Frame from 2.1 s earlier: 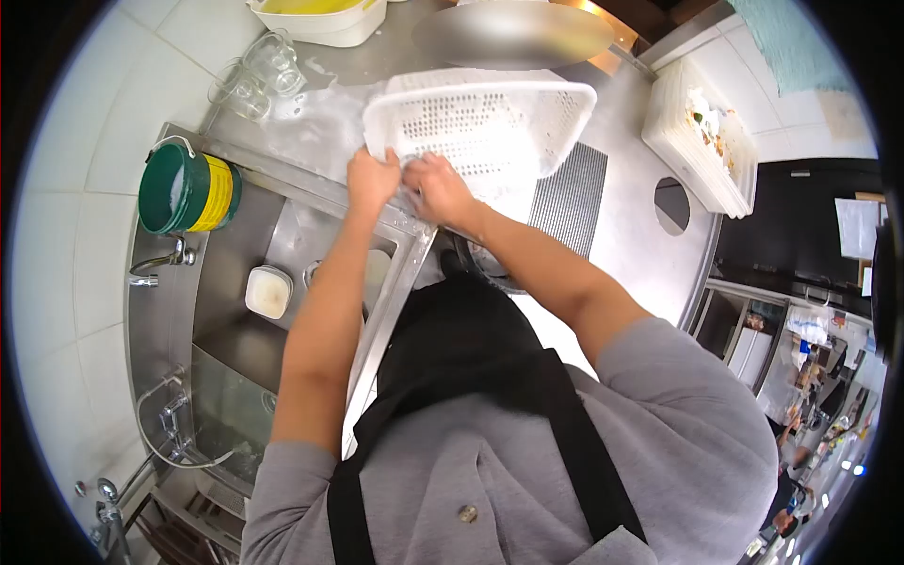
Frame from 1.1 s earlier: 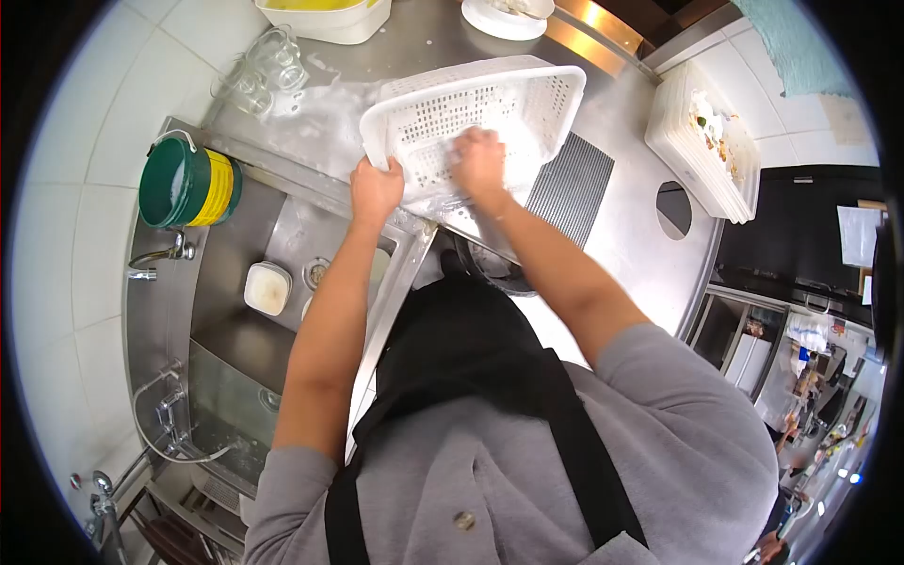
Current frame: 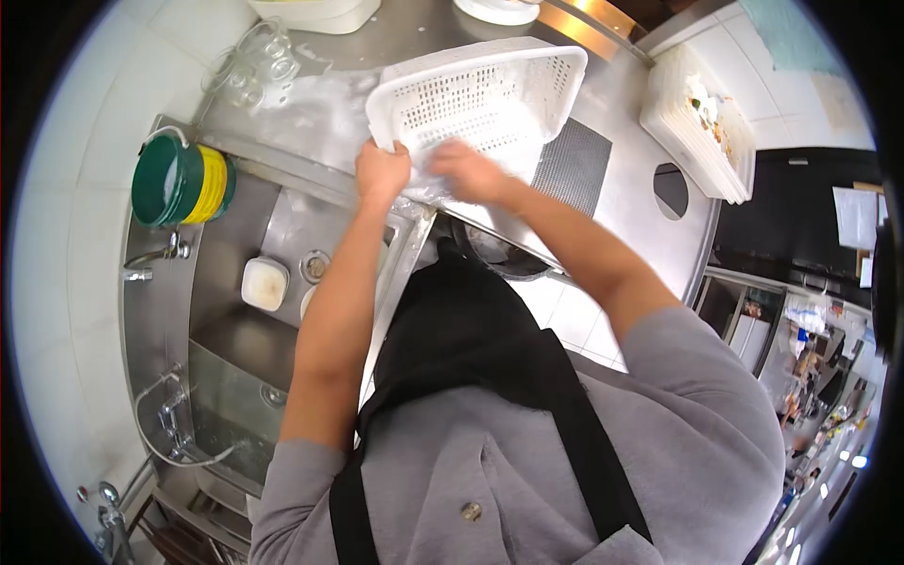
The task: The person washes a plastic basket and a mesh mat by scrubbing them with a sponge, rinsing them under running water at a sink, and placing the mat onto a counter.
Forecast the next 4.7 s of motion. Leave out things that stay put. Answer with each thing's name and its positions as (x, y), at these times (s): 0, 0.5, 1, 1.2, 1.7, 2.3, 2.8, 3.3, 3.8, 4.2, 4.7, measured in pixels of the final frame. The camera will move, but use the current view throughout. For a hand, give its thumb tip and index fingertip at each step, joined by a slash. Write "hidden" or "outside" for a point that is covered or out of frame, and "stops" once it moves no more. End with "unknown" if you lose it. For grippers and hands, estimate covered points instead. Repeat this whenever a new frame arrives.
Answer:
white perforated plastic basket: (475, 109) (465, 101) (482, 97) (425, 85) (420, 96) (434, 101) (419, 86) (400, 85) (415, 85) (411, 91) (420, 92)
white soapy sponge: (435, 169) (412, 167) (438, 157) (451, 138) (395, 160) (450, 181) (444, 177) (408, 171) (393, 182) (400, 186) (454, 122)
left hand: (392, 143)/(382, 145) (400, 146)/(389, 135) (399, 73)/(413, 49) (355, 122)/(350, 112) (363, 151)/(361, 141) (368, 155)/(365, 145) (372, 157)/(365, 145) (369, 151)/(359, 152) (366, 156)/(356, 153) (362, 163)/(353, 161) (375, 168)/(370, 164)
right hand: (453, 184)/(431, 173) (429, 188)/(414, 180) (445, 172)/(437, 165) (443, 161)/(444, 158) (406, 166)/(400, 155) (466, 193)/(449, 183) (442, 175)/(434, 166) (415, 173)/(407, 171) (404, 186)/(398, 179) (409, 186)/(402, 177) (447, 141)/(449, 136)

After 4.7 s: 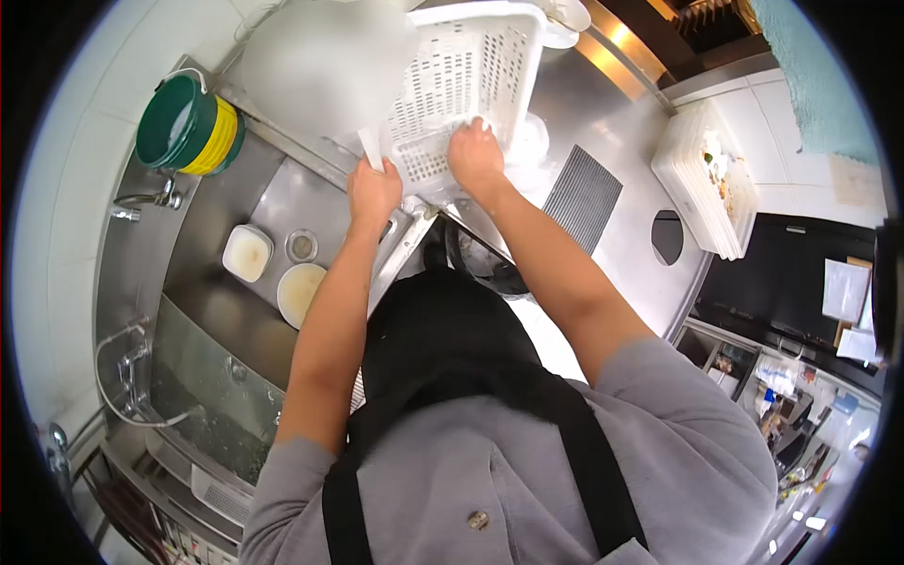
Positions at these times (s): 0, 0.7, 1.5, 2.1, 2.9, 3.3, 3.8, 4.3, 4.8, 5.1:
white perforated plastic basket: (449, 92) (462, 101) (480, 104) (485, 99) (453, 69) (411, 119) (433, 117) (440, 119) (443, 117) (431, 93)
white soapy sponge: (475, 129) (480, 149) (429, 152) (415, 164) (444, 132) (458, 133) (469, 118) (385, 161) (381, 175) (389, 158)
left hand: (388, 157)/(383, 153) (396, 166)/(389, 141) (416, 124)/(410, 125) (417, 92)/(411, 88) (417, 110)/(412, 96) (326, 135)/(318, 122) (346, 135)/(339, 134) (348, 139)/(342, 135) (350, 131)/(347, 120) (348, 110)/(341, 113)
right hand: (464, 145)/(467, 142) (469, 165)/(472, 159) (443, 163)/(435, 150) (418, 162)/(413, 149) (444, 134)/(451, 129) (468, 148)/(462, 135) (456, 136)/(451, 123) (393, 167)/(386, 156) (392, 185)/(384, 159) (421, 173)/(388, 148)

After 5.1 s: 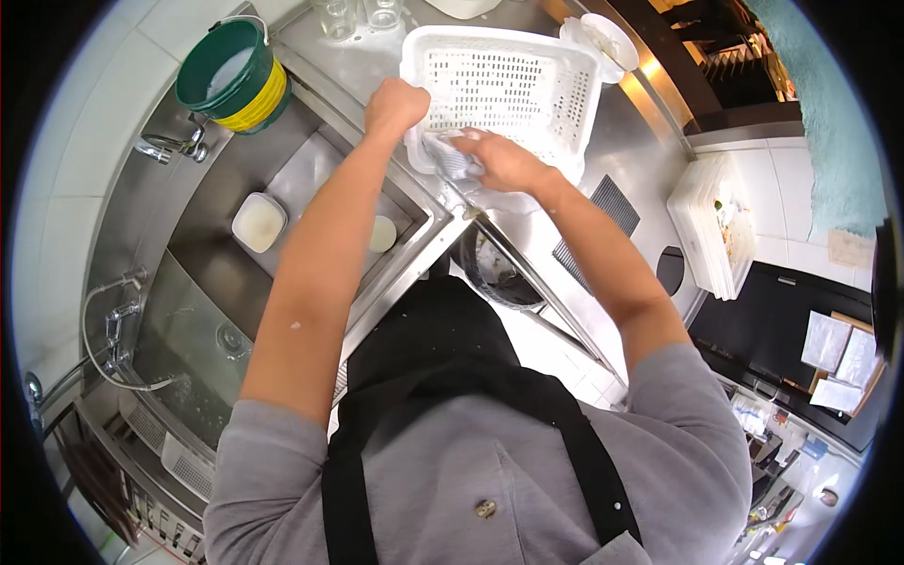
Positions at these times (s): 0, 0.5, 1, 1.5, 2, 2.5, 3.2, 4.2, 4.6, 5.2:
white perforated plastic basket: (500, 102) (496, 102) (486, 96) (493, 94) (499, 102) (489, 101) (440, 131) (206, 347) (209, 370) (206, 364)
white soapy sponge: (449, 154) (472, 145) (506, 136) (522, 136) (506, 151) (558, 159) (492, 124) (183, 78) hidden hidden
left hand: (418, 98)/(406, 99) (418, 82)/(399, 72) (407, 78)/(385, 66) (416, 77)/(393, 62) (418, 73)/(404, 59) (411, 73)/(395, 58) (351, 130)/(352, 118) (225, 398)/(230, 402) (222, 405)/(226, 413) (237, 387)/(237, 389)
right hand: (478, 174)/(450, 144) (461, 161)/(464, 133) (506, 152)/(489, 120) (516, 148)/(511, 126) (506, 162)/(500, 151) (552, 171)/(551, 149) (490, 121)/(486, 108) (175, 91)/(176, 80) (195, 333)/(183, 314) (181, 337)/(175, 330)

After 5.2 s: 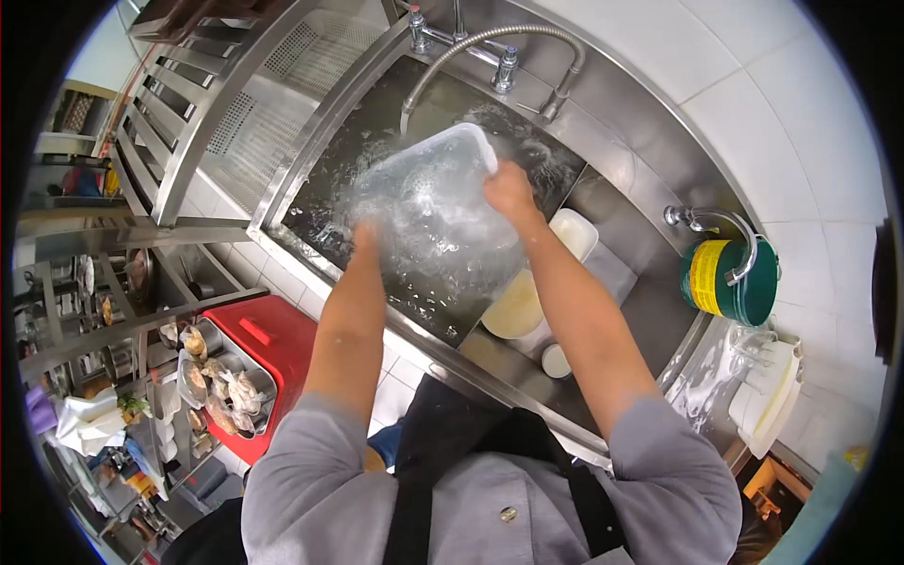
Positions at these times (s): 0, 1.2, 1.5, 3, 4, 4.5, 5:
white perforated plastic basket: (427, 191) (598, 362) (595, 338) (648, 330) (601, 341) (622, 309) (641, 313)
left hand: (383, 217)/(377, 213) (600, 335)/(633, 309) (599, 313)/(609, 280) (674, 295)/(698, 306) (591, 303)/(611, 277) (624, 260)/(622, 249) (674, 288)/(685, 297)
right hand: (491, 187)/(489, 167) (690, 233)/(712, 218) (674, 253)/(678, 253) (646, 495)/(654, 508) (695, 245)/(690, 245) (692, 284)/(671, 282) (622, 529)/(633, 533)

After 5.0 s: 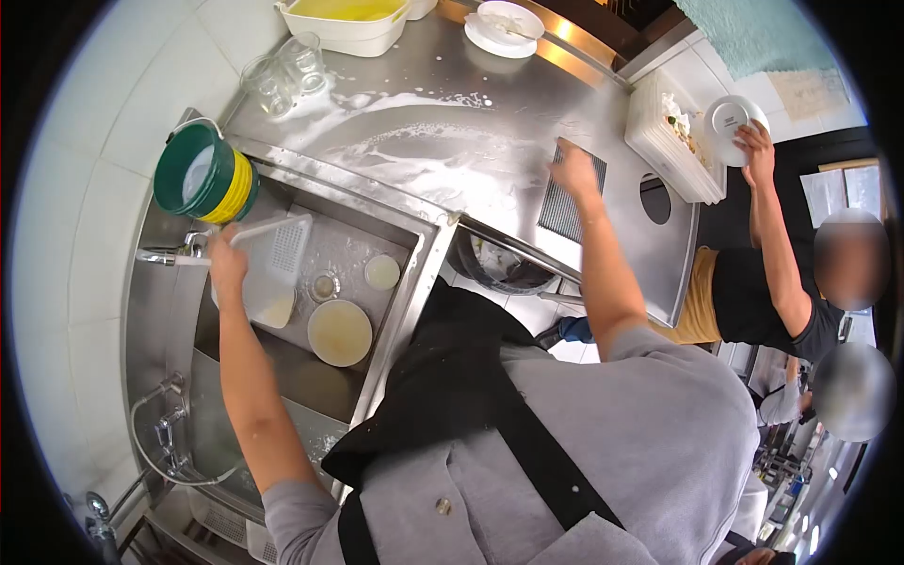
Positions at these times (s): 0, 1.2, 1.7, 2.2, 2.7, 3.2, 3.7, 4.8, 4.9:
white perforated plastic basket: (268, 266) (270, 278) (275, 276) (273, 293) (292, 285) (271, 289) (254, 356) (454, 166) (468, 156)
black mesh mat: (571, 195) (462, 125) (515, 149) stops
left hand: (233, 247)/(239, 225) (217, 267)/(213, 250) (234, 300)/(232, 300) (241, 325)/(245, 318) (221, 245)/(218, 262) (237, 340)/(251, 325) (231, 395)/(229, 388) (312, 221)/(340, 185) (322, 206)/(348, 169)
right hand: (551, 162)/(560, 138) (475, 116)/(476, 113) (344, 228)/(344, 224) (194, 302)/(208, 311) (175, 275)/(187, 260) (192, 236)/(202, 242) (181, 234)/(177, 239) (540, 114)/(526, 109) (562, 107)/(547, 99)

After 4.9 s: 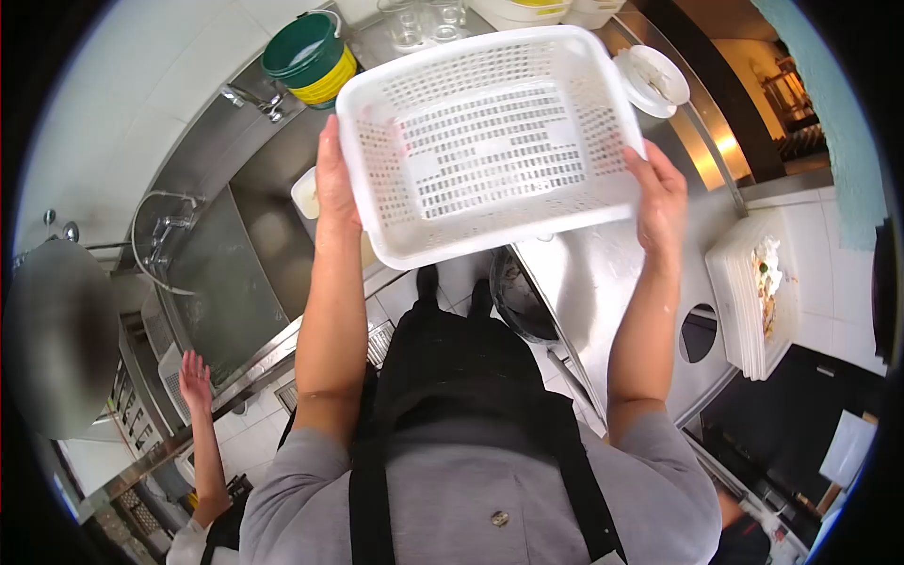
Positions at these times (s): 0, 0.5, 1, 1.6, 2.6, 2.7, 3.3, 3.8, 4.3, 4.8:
white perforated plastic basket: (489, 144) (485, 113) (448, 133) (406, 144) (420, 144) (428, 145) (461, 131) (464, 124) stops
white soapy sponge: hidden hidden hidden (294, 40) (334, 14) (361, 21) (372, 135) (391, 146) (389, 139) (379, 132)
left hand: (332, 118)/(381, 103) (333, 94)/(374, 79) (366, 136)/(374, 133) (359, 166)/(360, 158) (360, 158)/(362, 150) (358, 153)/(361, 145) (359, 143)/(372, 137) (368, 149)/(379, 146) (376, 146)/(385, 145) (373, 141)/(384, 141)
right hand: (626, 153)/(617, 139) (643, 144)/(642, 124) (549, 116)/(547, 115) (282, 48)/(295, 44) (328, 21)/(339, 5) (356, 29)/(370, 17) (374, 136)/(388, 126) (394, 151)/(401, 139) (392, 145)/(395, 136) (383, 136)/(382, 129)

